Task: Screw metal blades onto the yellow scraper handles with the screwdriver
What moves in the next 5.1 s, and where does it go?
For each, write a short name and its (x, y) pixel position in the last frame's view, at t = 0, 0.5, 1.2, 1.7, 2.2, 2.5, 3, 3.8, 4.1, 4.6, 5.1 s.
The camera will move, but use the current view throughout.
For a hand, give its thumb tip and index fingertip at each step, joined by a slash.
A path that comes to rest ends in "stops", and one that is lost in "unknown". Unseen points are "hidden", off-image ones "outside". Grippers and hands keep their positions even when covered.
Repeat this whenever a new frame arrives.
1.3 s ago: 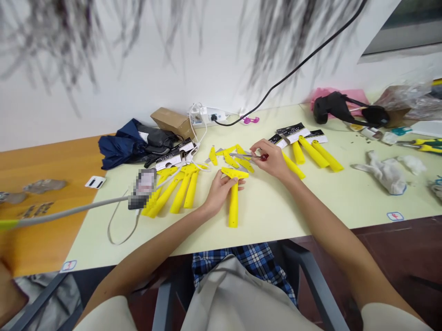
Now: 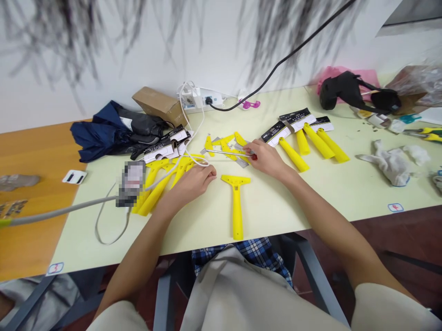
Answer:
red-handled screwdriver: (235, 154) (232, 155) (228, 170) (221, 188) (225, 167) (229, 157) (226, 155) (223, 178) (234, 167) (225, 178) (227, 178)
yellow scraper handle: (237, 205) (237, 205) (237, 205) (237, 205) (237, 205) (237, 205) (237, 205) (237, 205) (237, 205) (237, 205) (246, 210)
small yellow clamp plate: hidden hidden hidden (244, 157) (239, 157) (241, 154) (240, 151) (228, 174) (226, 173) (230, 174) (231, 182)
left hand: (213, 176)/(214, 178) (211, 169)/(213, 171) (210, 168)/(210, 169) (210, 165)/(212, 164) (210, 168)/(213, 167) (212, 168)/(213, 167) (214, 168)/(215, 165) (223, 173)/(226, 171) (221, 173)/(224, 168) (220, 176)/(226, 174) (233, 194)/(231, 180)
right hand: (252, 156)/(244, 152) (252, 155)/(246, 155) (235, 167)/(235, 162) (235, 185)/(231, 177) (243, 164)/(234, 156) (247, 158)/(240, 153) (250, 153)/(244, 151) (236, 176)/(229, 172) (237, 171)/(233, 168) (241, 174)/(231, 170) (239, 179)/(238, 180)

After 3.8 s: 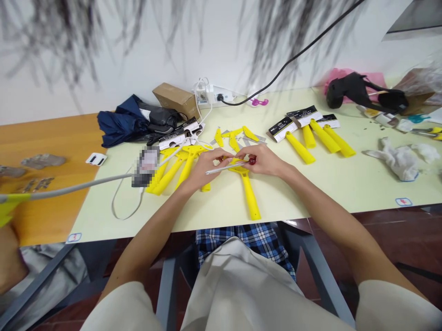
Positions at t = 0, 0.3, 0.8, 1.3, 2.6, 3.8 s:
red-handled screwdriver: (231, 165) (242, 156) (233, 167) (235, 166) (236, 174) (276, 123)
yellow scraper handle: (249, 191) (249, 191) (249, 191) (252, 193) (250, 196) (267, 165)
small yellow clamp plate: (236, 160) (234, 160) (238, 162) (239, 169) (240, 170) (241, 136)
left hand: (232, 159)/(234, 158) (230, 161)/(233, 157) (229, 164)/(234, 163) (240, 181)/(238, 169) (239, 177)/(234, 173) (246, 147)/(240, 142)
right hand: (244, 164)/(237, 161) (245, 159)/(241, 157) (248, 163)/(238, 160) (247, 167)/(245, 169) (248, 176)/(245, 172) (257, 136)/(260, 146)

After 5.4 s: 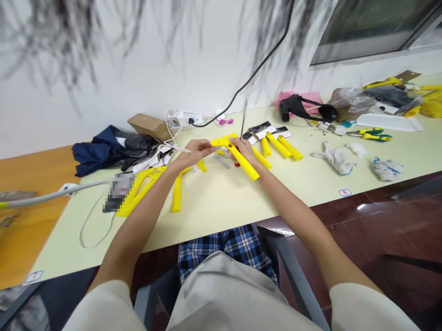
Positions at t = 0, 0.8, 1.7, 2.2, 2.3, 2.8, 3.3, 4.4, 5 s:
red-handled screwdriver: hidden (215, 143) (210, 145) (208, 146) (208, 146) (207, 147) (206, 150) (202, 154) (202, 156)
yellow scraper handle: (240, 157) (225, 174) (223, 177) stops
small yellow clamp plate: (220, 142) hidden (194, 157) (193, 156) (193, 156) (193, 157) hidden hidden hidden
left hand: (217, 151)/(213, 152) (201, 162)/(206, 160) (200, 164)/(201, 156) (199, 163)/(201, 156) (199, 163)/(200, 156) stops

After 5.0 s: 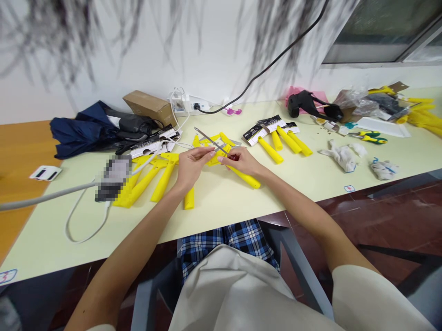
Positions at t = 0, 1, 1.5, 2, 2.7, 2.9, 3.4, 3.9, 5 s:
red-handled screwdriver: (216, 144) (219, 140) (220, 138) (222, 135) (222, 135) (222, 135) (224, 133) (224, 131) (227, 132)
metal blade: (211, 152) (211, 152) hidden hidden hidden hidden hidden hidden (218, 146)
left hand: (218, 153)/(214, 148) (223, 157)/(220, 148) (222, 157)/(221, 146) (222, 155)/(218, 145) (222, 156)/(219, 147) (220, 156)/(219, 147) (222, 162)/(222, 147) (224, 164)/(223, 143) (220, 160)/(218, 146)
right hand: (217, 160)/(227, 167) (217, 158)/(227, 168) (218, 153)/(228, 168) (220, 151)/(226, 166) (219, 153)/(223, 164) (219, 152)/(224, 165) (221, 147)/(225, 163) (219, 152)/(229, 166) (222, 151)/(228, 166)

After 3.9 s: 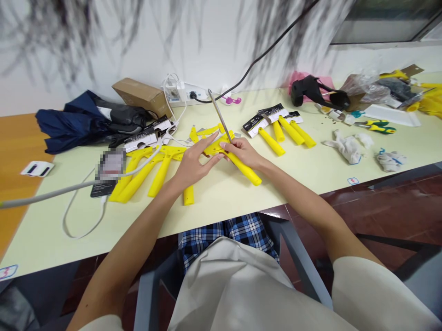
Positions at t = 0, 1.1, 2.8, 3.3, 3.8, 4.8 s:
red-handled screwdriver: (222, 121) (226, 122) (237, 114) (245, 117) (244, 118) (239, 113)
yellow scraper handle: (237, 163) (237, 162) (239, 156) (245, 150) (244, 153) (239, 157)
yellow scraper handle: (189, 189) (189, 189) (189, 189) (189, 189) (189, 189) (193, 181)
small yellow clamp plate: (215, 146) (218, 143) (225, 134) (228, 128) (227, 131) (223, 135)
metal blade: hidden (216, 139) (222, 130) (227, 123) (226, 126) (223, 131)
right hand: (217, 144)/(228, 160) (220, 143)/(228, 159) (225, 133)/(232, 152) (227, 124)/(227, 140) (229, 126)/(227, 141) (222, 134)/(224, 145)

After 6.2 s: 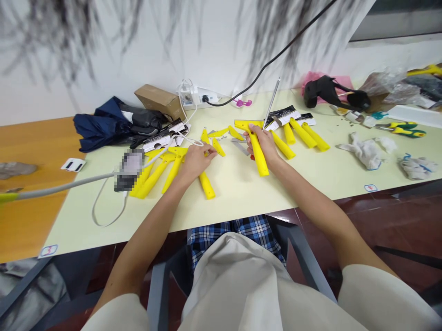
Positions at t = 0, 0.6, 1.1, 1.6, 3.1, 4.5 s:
red-handled screwdriver: (267, 117) (259, 119) (241, 125) (237, 131) stops
yellow scraper handle: (257, 147) (252, 152) (245, 161) (244, 164) (246, 163) (250, 162)
small yellow clamp plate: (249, 125) (241, 131) (229, 145) stops
metal blade: (249, 120) (241, 126) (228, 140) stops
left hand: (215, 153)/(217, 154) (212, 153)/(212, 153) (212, 144)/(211, 144) (219, 152)/(220, 153) (218, 155)/(225, 150) (217, 155)/(226, 151)
right hand: (246, 122)/(248, 135) (240, 129)/(240, 141) (230, 145)/(231, 152) stops

